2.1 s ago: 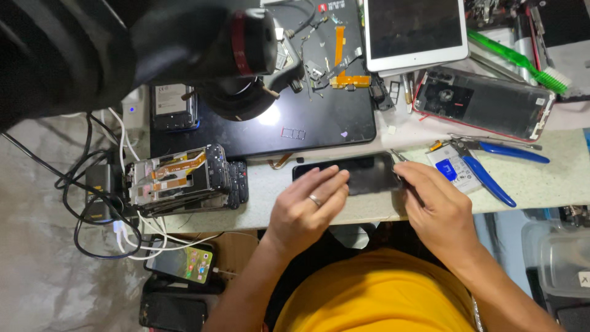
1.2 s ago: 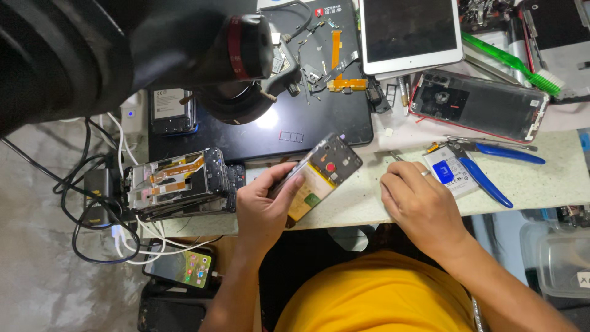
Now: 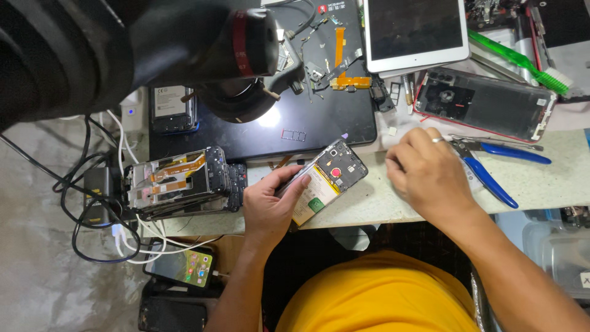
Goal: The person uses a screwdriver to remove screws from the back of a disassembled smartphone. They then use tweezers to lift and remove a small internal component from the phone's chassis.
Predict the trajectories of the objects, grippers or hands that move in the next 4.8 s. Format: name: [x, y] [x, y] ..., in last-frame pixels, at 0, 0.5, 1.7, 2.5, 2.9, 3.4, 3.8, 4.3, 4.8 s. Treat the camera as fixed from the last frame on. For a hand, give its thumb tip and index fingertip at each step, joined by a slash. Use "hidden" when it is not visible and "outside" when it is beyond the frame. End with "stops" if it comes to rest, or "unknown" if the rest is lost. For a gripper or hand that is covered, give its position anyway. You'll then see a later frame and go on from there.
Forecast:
right hand: [388, 162]/[394, 159] [476, 112]/[483, 112] [477, 119]/[484, 113] [400, 172]/[404, 169] [447, 145]/[444, 143] [364, 183]/[368, 176] [472, 126]/[475, 127] [370, 200]/[371, 193] [469, 124]/[474, 124]

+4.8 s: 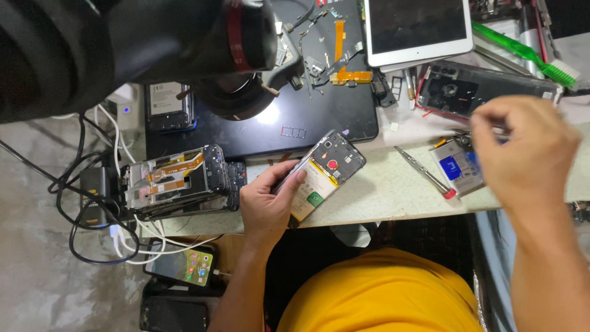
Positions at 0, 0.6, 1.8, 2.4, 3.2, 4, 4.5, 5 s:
opened smartphone with exposed battery: [319, 176] [318, 174] [319, 175] [337, 178] [344, 182] [333, 185] [341, 187] [341, 187]
silver screwdriver with red cap: [425, 172] [425, 172] [425, 172] [425, 172] hidden [413, 167] [427, 169] [416, 167]
left hand: [301, 173]/[298, 161] [299, 171]/[296, 159] [301, 171]/[298, 159] [316, 175]/[315, 165] [327, 179]/[324, 169] [344, 202]/[321, 170] [349, 215]/[337, 170] [349, 214]/[338, 174]
right hand: [471, 120]/[477, 120] [365, 175]/[368, 168] [372, 172]/[377, 167] [401, 157]/[404, 144] [383, 164]/[386, 148] [414, 185]/[416, 173] [436, 183]/[433, 169] [423, 182]/[418, 168]

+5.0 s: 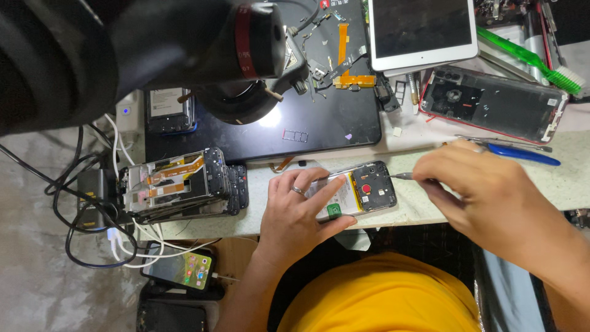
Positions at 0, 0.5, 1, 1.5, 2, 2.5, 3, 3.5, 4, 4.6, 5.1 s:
silver screwdriver with red cap: [422, 177] [406, 171] [405, 177] [403, 177] [401, 170] [406, 172] [403, 174] [431, 169] [434, 189] [422, 186] [402, 174]
right hand: [427, 190]/[422, 176] [391, 175]/[395, 157] [398, 184]/[400, 171] [395, 179]/[407, 172] [397, 176]/[408, 163] [396, 182]/[407, 167] [400, 182]/[398, 164] [422, 182]/[424, 163] [425, 195]/[433, 182] [424, 197]/[431, 184] [409, 193]/[409, 181]

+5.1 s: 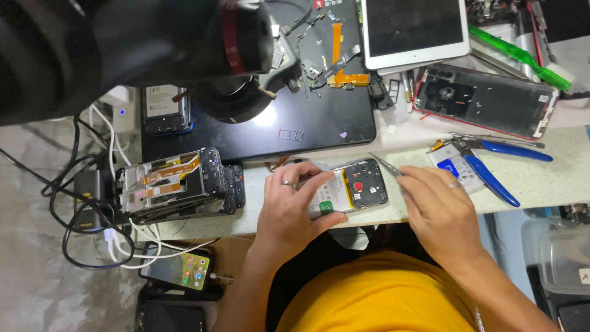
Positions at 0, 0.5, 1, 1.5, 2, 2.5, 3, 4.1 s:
silver screwdriver with red cap: [396, 171] [404, 168] [409, 171] stops
metal curved-tip tweezers: [498, 64] [498, 64] [498, 64] [501, 58] [496, 163] [454, 201] [452, 227] [411, 190]
left hand: [341, 220]/[330, 174] [342, 218]/[328, 174] [342, 217]/[329, 175] [343, 220]/[327, 178] [344, 214]/[328, 172] [348, 214]/[331, 166] [345, 210]/[331, 164] [345, 201]/[335, 168]
right hand: [404, 190]/[403, 178] [409, 187]/[408, 172] [509, 79]/[510, 73] [506, 70]/[521, 69] [478, 173]/[473, 152] [426, 203]/[424, 187] [446, 213]/[432, 208] [413, 208]/[409, 186]

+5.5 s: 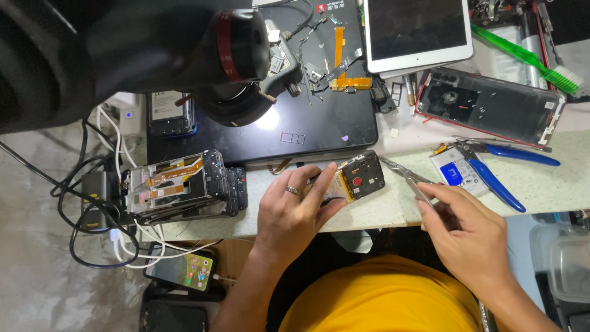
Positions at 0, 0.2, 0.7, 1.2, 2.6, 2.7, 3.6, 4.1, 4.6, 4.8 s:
metal curved-tip tweezers: [423, 198] [423, 206] [404, 202] [402, 203] [404, 199] [403, 199] [404, 193] stops
left hand: [344, 202]/[332, 165] [344, 201]/[332, 166] [342, 203]/[332, 167] [345, 202]/[333, 167] [344, 205]/[336, 170] [344, 205]/[336, 170] [331, 198]/[352, 179] [328, 198]/[351, 175] [340, 189]/[347, 166] [331, 194]/[350, 173]
right hand: [420, 205]/[422, 184] [419, 212]/[422, 191] [409, 220]/[407, 199] [409, 224]/[405, 200] [417, 224]/[409, 198] [416, 224]/[408, 198] [418, 223]/[409, 195] [421, 217]/[416, 193] [414, 212]/[406, 187] [421, 217]/[411, 191]

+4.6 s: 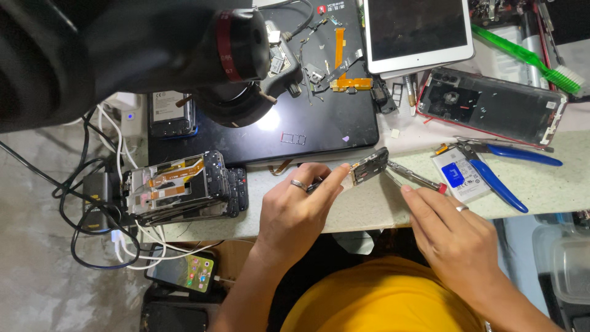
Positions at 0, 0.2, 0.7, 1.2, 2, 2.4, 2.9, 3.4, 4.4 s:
opened smartphone with exposed battery: [342, 178] [344, 183] [331, 176] [328, 192] [327, 191] [326, 192] [325, 191] [327, 193] [359, 202]
metal curved-tip tweezers: [406, 190] [405, 189] [423, 204] [409, 180] [402, 186] [386, 193] [490, 102] [467, 151] hidden
left hand: [340, 188]/[347, 165] [331, 193]/[350, 172] [330, 187]/[332, 163] [324, 198]/[312, 174] [323, 201]/[311, 174] [324, 202]/[310, 175] [324, 202]/[310, 175] [326, 200]/[311, 174] [349, 199]/[339, 189]
right hand: [414, 211]/[406, 186] [421, 216]/[411, 190] [422, 209]/[424, 187] [410, 188]/[410, 173] [399, 191]/[401, 177] [389, 193]/[385, 182] [486, 113]/[492, 111] [467, 162]/[472, 142] [372, 200]/[391, 173]

